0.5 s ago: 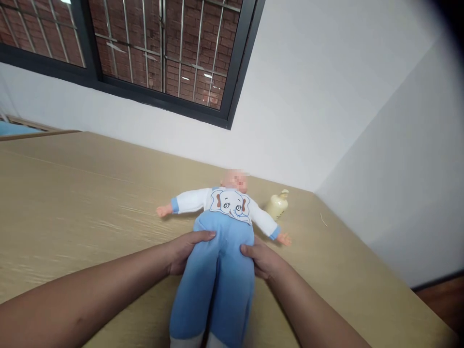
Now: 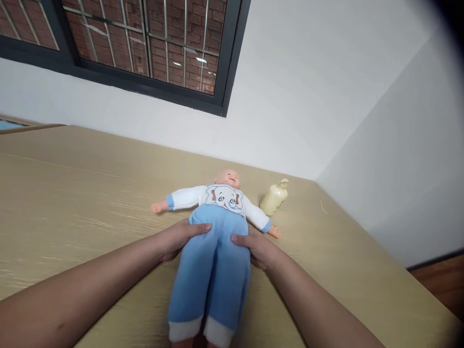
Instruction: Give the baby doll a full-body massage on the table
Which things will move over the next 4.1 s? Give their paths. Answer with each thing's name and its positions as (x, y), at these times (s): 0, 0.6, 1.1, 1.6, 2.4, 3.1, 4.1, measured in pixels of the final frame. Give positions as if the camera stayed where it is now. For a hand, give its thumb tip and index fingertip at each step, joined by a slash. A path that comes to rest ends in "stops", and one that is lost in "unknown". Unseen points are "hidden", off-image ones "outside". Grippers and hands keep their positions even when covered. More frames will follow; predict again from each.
left hand: (212, 224)/(218, 221) (201, 222)/(190, 230) (191, 225)/(179, 227) (183, 240)/(177, 240) (186, 249)/(186, 251) (180, 254)/(185, 256) unknown
right hand: (231, 238)/(224, 220) (237, 225)/(237, 233) (245, 225)/(253, 234) (246, 252)/(250, 253) (246, 261)/(251, 262) (253, 271)/(242, 265) (239, 259)/(231, 259)

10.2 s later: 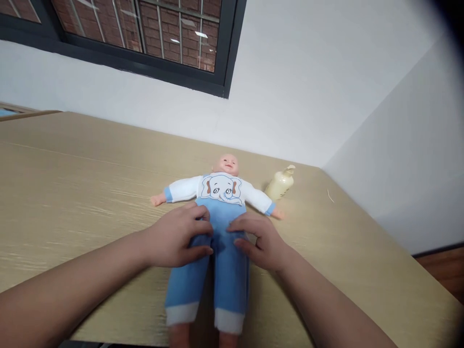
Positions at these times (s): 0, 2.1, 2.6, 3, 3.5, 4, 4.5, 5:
baby doll in blue and white outfit: (219, 217) (223, 227) (225, 227) (224, 226) stops
left hand: (210, 250)/(212, 239) (229, 174)/(227, 167) stops
right hand: (236, 242)/(228, 231) (233, 172)/(233, 170) (234, 172)/(238, 169) (234, 173)/(238, 168) stops

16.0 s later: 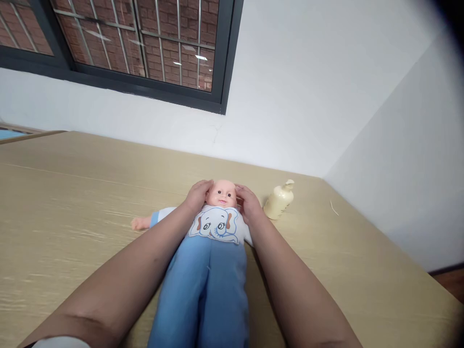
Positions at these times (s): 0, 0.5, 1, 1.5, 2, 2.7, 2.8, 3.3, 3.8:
left hand: (215, 181)/(211, 189) (218, 181)/(217, 190) (219, 183)/(217, 189) (218, 182)/(216, 186) (220, 182)/(222, 185) (224, 188)/(220, 186) (223, 188)/(220, 186) (220, 185)/(220, 185) (224, 188)/(221, 185)

